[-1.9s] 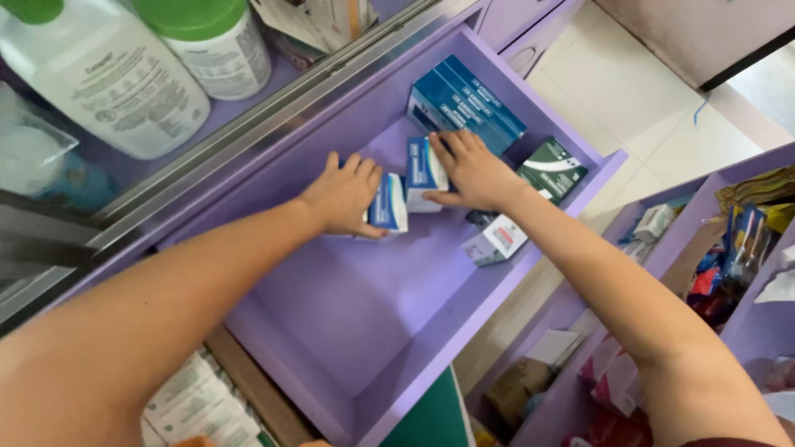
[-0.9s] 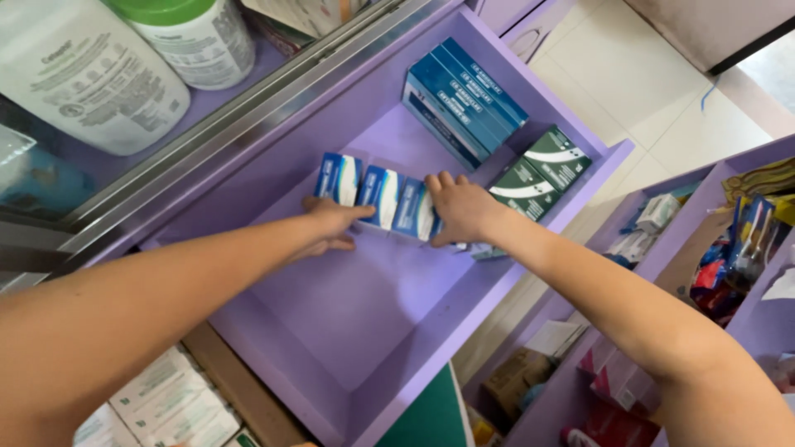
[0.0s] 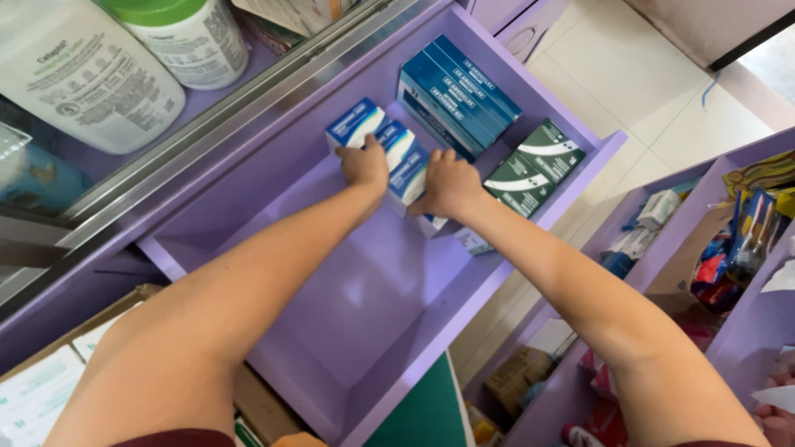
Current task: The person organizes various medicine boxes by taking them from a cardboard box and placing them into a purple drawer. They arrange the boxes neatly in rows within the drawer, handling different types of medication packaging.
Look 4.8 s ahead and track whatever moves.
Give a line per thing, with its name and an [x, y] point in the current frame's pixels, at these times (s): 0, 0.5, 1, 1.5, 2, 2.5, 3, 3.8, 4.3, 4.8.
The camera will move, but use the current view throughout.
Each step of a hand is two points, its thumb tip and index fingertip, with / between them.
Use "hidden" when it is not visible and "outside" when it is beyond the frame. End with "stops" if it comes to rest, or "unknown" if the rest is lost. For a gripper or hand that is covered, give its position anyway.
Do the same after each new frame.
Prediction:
blue and white medicine box: [355, 128] [351, 129] [356, 124] [358, 125] [355, 122] [370, 104] stops
blue and white medicine box: [393, 144] [386, 149] [387, 143] [387, 145] [384, 145] [402, 126] [385, 126] stops
blue and white medicine box: [409, 176] [401, 180] [405, 173] [405, 177] [402, 173] [402, 173] [430, 179] [407, 174] [377, 175] [396, 202]
blue and white medicine box: [432, 217] [426, 219] [431, 209] [431, 211] [453, 161] [471, 143] [482, 136] [477, 144] [433, 171] [414, 150]
left hand: [368, 134]/[338, 152] [368, 129]/[347, 150] [388, 143]/[355, 149] [393, 161]/[345, 152] [382, 148]/[347, 151] [380, 115]/[366, 133] [422, 205]/[435, 157] [421, 175]/[392, 126] [379, 212]/[353, 163] [398, 236]/[380, 184]
right hand: [410, 217]/[442, 160] [414, 208]/[441, 161] [421, 204]/[443, 156] [423, 203]/[442, 160] [449, 169]/[471, 109] [467, 153]/[488, 90] [476, 147]/[498, 81] [468, 151]/[491, 83] [423, 177]/[448, 112] [399, 152]/[424, 106]

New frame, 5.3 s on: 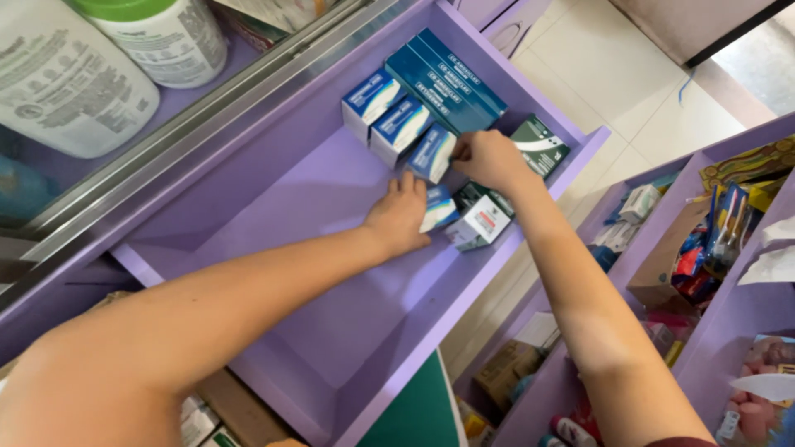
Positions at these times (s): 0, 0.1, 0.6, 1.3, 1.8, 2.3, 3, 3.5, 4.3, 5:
blue and white medicine box: [436, 209] [438, 212] [443, 195] [442, 189] [439, 191] [437, 190] [436, 188] [437, 195] [371, 143] [366, 149]
left hand: [426, 242]/[417, 188] [426, 245]/[416, 191] [435, 226]/[415, 177] [437, 220]/[412, 176] [436, 222]/[413, 175] [436, 220]/[414, 172] [435, 217]/[415, 172] [429, 222]/[414, 174] [361, 166]/[345, 136] [347, 161]/[346, 141]
right hand: [455, 159]/[455, 150] [454, 165]/[453, 155] [455, 173]/[450, 155] [457, 172]/[448, 152] [455, 172]/[463, 164] [456, 176]/[461, 168] [452, 189]/[455, 179] [442, 172]/[450, 166] [452, 174]/[450, 169] [449, 175]/[450, 171]

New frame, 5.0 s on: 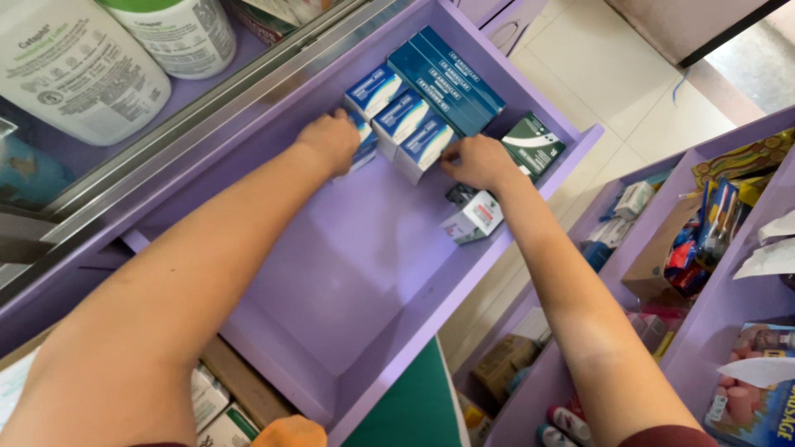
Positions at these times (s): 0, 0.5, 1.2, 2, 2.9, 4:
blue and white medicine box: [360, 140] [350, 127] [338, 120] [358, 135] stops
blue and white medicine box: [425, 145] [425, 145] [425, 145] [430, 139] hidden [374, 148]
left hand: [341, 153]/[341, 132] [335, 138]/[333, 131] [345, 135]/[346, 118] [437, 193]/[432, 161] [397, 187]/[395, 160] [367, 146]/[320, 158]

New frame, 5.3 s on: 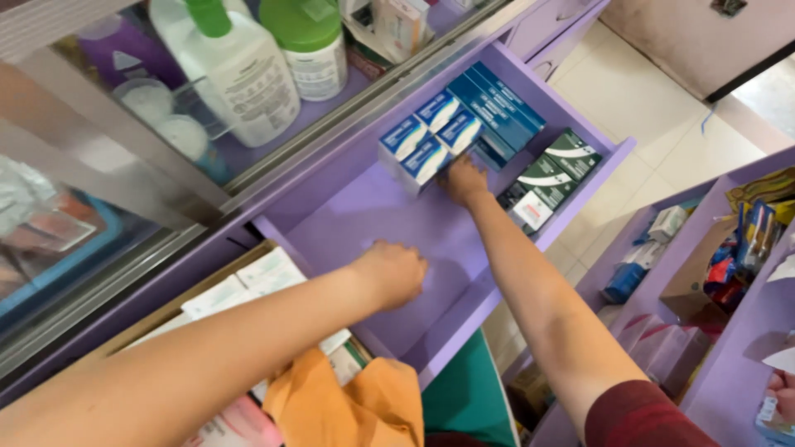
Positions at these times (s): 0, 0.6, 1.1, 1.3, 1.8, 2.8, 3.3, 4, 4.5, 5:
pink and white Celecoxib box: [236, 425] [236, 425] [236, 425] [236, 425] [236, 425] [185, 387] [120, 441] outside outside outside
left hand: [414, 285]/[409, 274] [289, 404]/[305, 363] outside outside outside outside outside outside outside outside
right hand: [436, 180]/[462, 158] [458, 184]/[474, 176] [343, 354]/[326, 331] outside outside outside outside outside outside/[131, 427] outside/[90, 424]

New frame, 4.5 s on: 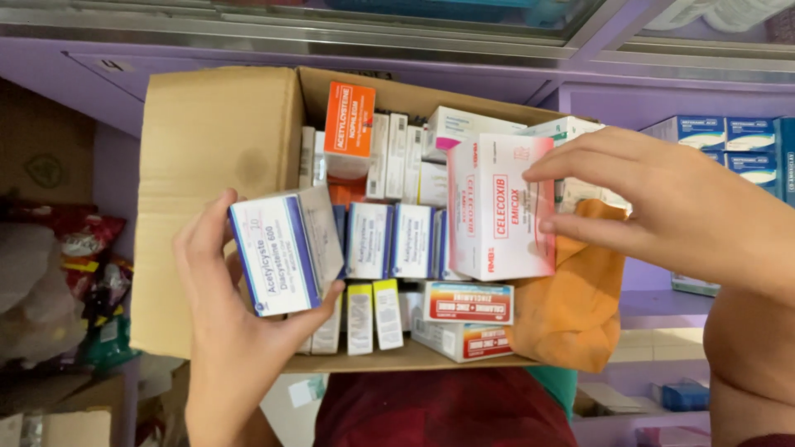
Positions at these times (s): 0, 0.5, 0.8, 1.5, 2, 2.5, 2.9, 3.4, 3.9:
white and blue Acetylcyste box: [283, 252] [314, 232] stops
pink and white Celecoxib box: [503, 207] [504, 210] [500, 212] [453, 263] [438, 259] [447, 266] [390, 304] [370, 297] [426, 289]
wrapped pack of white and green boxes: [571, 139] [571, 139] [571, 139] [571, 139] [555, 188] [589, 142] [538, 153] [435, 200] [435, 200]
left hand: [336, 287]/[227, 195] [430, 301]/[403, 232] [505, 331]/[452, 230] [432, 327]/[412, 233] [436, 315]/[377, 210] [442, 316]/[386, 217] [374, 349]/[345, 251] [371, 370]/[329, 262] [397, 375]/[343, 249]
right hand: [556, 229]/[535, 179] [535, 295]/[518, 152] [524, 288]/[492, 151] [582, 264]/[537, 126] [546, 194]/[603, 110] [627, 139]/[640, 80] [593, 143]/[606, 76] [496, 179]/[477, 136] [533, 235]/[516, 183]

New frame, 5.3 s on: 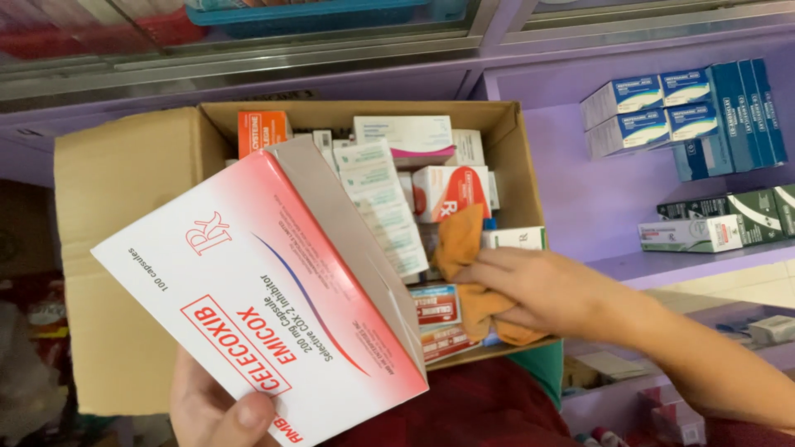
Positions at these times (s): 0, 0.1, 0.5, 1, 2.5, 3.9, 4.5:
pink and white Celecoxib box: [261, 298] [263, 297] [267, 297] [504, 297] [314, 215] [251, 233] [278, 232]
orange cloth: [484, 283] [497, 288] [503, 82] [383, 136] [419, 134] stops
white box with dark green stripe: [515, 241] [515, 241] [515, 241] hidden [534, 185] [524, 237] [518, 264]
left hand: [250, 394]/[227, 282] [250, 394]/[228, 283] [258, 391]/[226, 279] [477, 399]/[405, 239] [348, 327]/[263, 214] [277, 356]/[225, 253] [301, 342]/[243, 242]
right hand: [495, 320]/[460, 277] [509, 295]/[480, 260] [513, 99]/[528, 51] [432, 220]/[391, 155] [526, 239]/[530, 132] [480, 324]/[467, 282] [516, 134]/[507, 118]

